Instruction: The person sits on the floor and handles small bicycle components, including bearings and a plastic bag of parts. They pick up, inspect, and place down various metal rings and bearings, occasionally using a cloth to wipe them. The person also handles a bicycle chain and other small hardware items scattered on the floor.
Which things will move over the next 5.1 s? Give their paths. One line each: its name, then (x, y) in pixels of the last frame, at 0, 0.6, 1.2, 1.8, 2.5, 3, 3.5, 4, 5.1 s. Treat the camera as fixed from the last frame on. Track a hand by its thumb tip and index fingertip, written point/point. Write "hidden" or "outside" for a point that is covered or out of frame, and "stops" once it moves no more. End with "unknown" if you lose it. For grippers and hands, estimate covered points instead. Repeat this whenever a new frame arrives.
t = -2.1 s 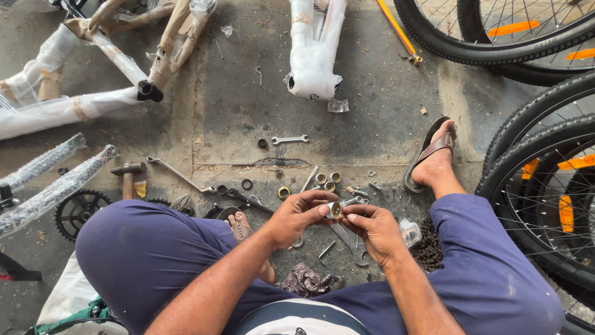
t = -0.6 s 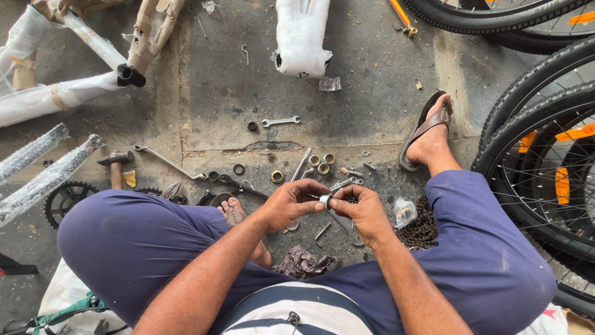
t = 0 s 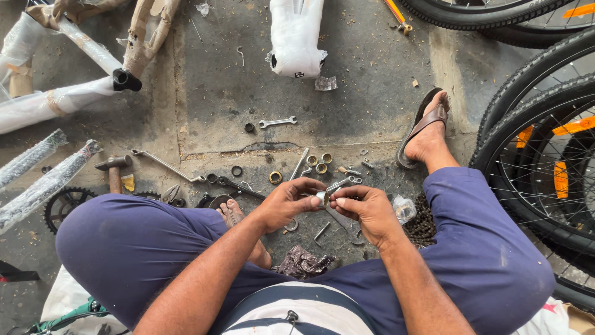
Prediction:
left hand: (319, 201)/(326, 189) (318, 204)/(323, 190) (318, 205)/(326, 192) (317, 201)/(323, 192) (317, 204)/(325, 193) (316, 201)/(323, 195) (317, 204)/(324, 193) (320, 206)/(326, 196) (358, 201)/(365, 200)
right hand: (342, 200)/(338, 195) (337, 201)/(332, 196) (331, 203)/(333, 199) (336, 203)/(331, 198) (338, 202)/(333, 197) (333, 205)/(330, 200) (339, 202)/(336, 198) (333, 209)/(330, 204) (322, 262)/(323, 259)

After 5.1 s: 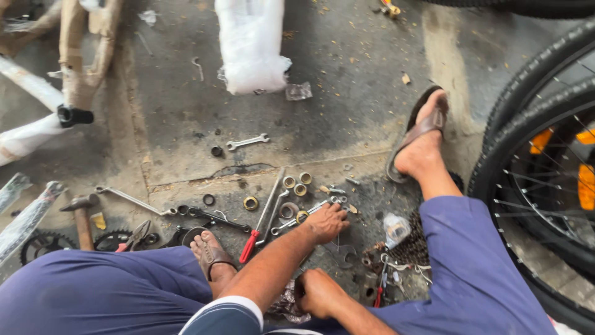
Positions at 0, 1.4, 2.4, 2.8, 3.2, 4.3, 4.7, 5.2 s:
silver bearing cup: (300, 190) (248, 219) (278, 245) stops
left hand: (341, 226)/(350, 223) (244, 247)/(253, 220) (267, 264)/(278, 242) (266, 263)/(280, 244) (266, 259)/(277, 245) (265, 266)/(277, 245) stops
right hand: (299, 304)/(301, 299) (289, 254)/(280, 246) (287, 259)/(285, 249) (288, 259)/(286, 251) (288, 261)/(283, 252) (288, 262)/(282, 253) (281, 267)/(282, 256) (288, 262)/(283, 253)

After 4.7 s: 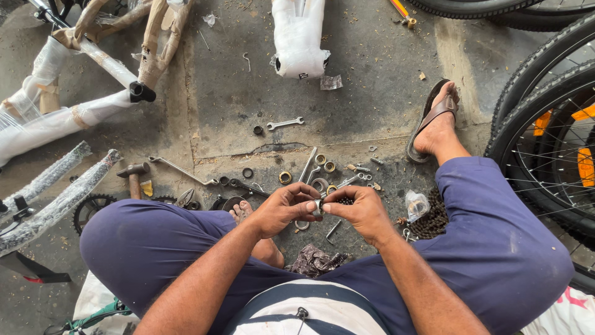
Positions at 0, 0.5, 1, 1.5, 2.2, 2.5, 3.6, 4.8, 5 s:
silver bearing cup: (318, 207) (318, 204) (317, 207) (318, 206) (318, 204) (317, 206) hidden (381, 188) (381, 188)
silver bearing cup: (329, 167) (329, 167) (329, 167) (329, 167) (329, 167) (329, 167) (329, 167) (347, 151) (325, 166)
left hand: (314, 204)/(320, 197) (314, 204)/(320, 194) (314, 204)/(320, 197) (314, 205)/(321, 196) (312, 203)/(319, 196) (312, 204)/(319, 196) (352, 199)/(364, 191) (350, 160)/(344, 150) (329, 174)/(322, 157)
right hand: (327, 208)/(326, 202) (332, 206)/(326, 200) (326, 208)/(328, 203) (332, 207)/(326, 200) (335, 204)/(331, 197) (334, 204)/(328, 199) (331, 261)/(328, 258) (324, 252)/(317, 248) (317, 238)/(312, 234)

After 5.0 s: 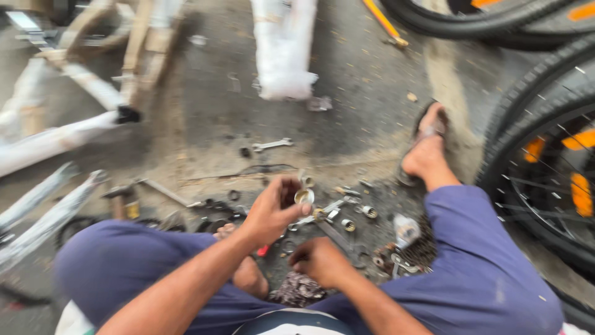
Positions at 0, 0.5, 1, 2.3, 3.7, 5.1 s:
silver bearing cup: (304, 197) (282, 233) (282, 236) (285, 238) stops
left hand: (308, 206)/(302, 187) (285, 244)/(291, 219) (283, 247)/(288, 225) (282, 247)/(291, 228) stops
right hand: (298, 269)/(293, 263) (312, 229)/(304, 223) (297, 238)/(294, 229) (297, 240)/(295, 232) (297, 240)/(299, 235) (302, 241)/(295, 234)

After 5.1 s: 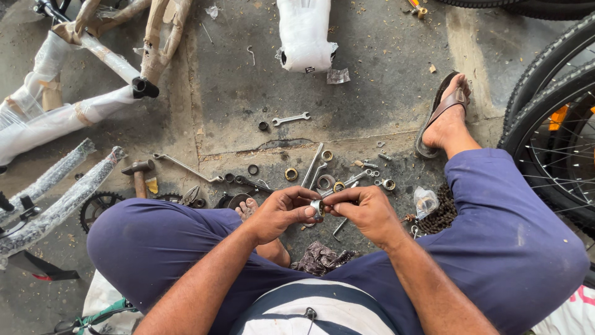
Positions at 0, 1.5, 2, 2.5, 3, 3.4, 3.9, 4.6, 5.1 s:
silver bearing cup: (316, 208) (327, 197) (366, 183) (395, 173) stops
silver bearing cup: (327, 155) (327, 155) (327, 155) (333, 152) (340, 149) (320, 202) (326, 208) (328, 210) (329, 214)
left hand: (313, 210)/(320, 198) (326, 204)/(335, 187) (393, 175)/(404, 170) (336, 152)/(334, 146) (346, 159)/(339, 143) (324, 214)/(321, 190) (326, 219)/(326, 197) (327, 215)/(329, 199) (326, 215)/(332, 202)
right hand: (334, 206)/(326, 200) (348, 220)/(352, 215) (336, 260)/(333, 256) (340, 255)/(336, 251) (331, 236)/(322, 232) (351, 201)/(340, 196) (340, 209)/(333, 201) (342, 210)/(338, 204) (338, 212)/(339, 208)

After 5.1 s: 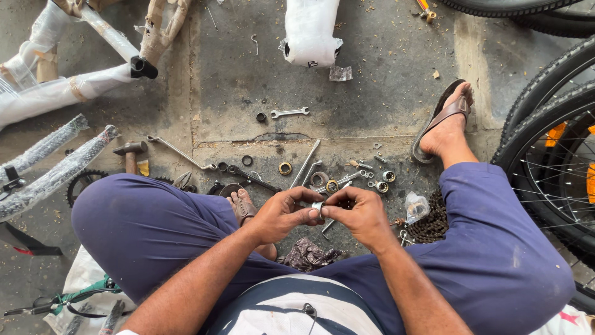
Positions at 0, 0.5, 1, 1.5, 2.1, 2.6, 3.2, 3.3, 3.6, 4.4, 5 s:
silver bearing cup: (318, 210) (315, 200) (318, 204) (317, 208) (317, 208) (317, 210) (315, 201) (315, 200) (315, 201) (319, 205) (297, 174)
left hand: (315, 211)/(322, 199) (312, 209)/(318, 189) (314, 210)/(321, 194) (313, 210)/(322, 198) (314, 209)/(322, 198) (312, 207)/(322, 199) (310, 203)/(320, 189) (311, 205)/(320, 189) (312, 205)/(321, 191) (315, 208)/(324, 195) (289, 175)/(297, 161)
right hand: (328, 210)/(329, 206) (340, 214)/(332, 209) (334, 206)/(327, 199) (328, 209)/(327, 203) (334, 209)/(327, 202) (333, 204)/(337, 203) (342, 215)/(340, 210) (340, 222)/(339, 216) (341, 212)/(336, 205) (332, 209)/(329, 201) (423, 176)/(427, 174)

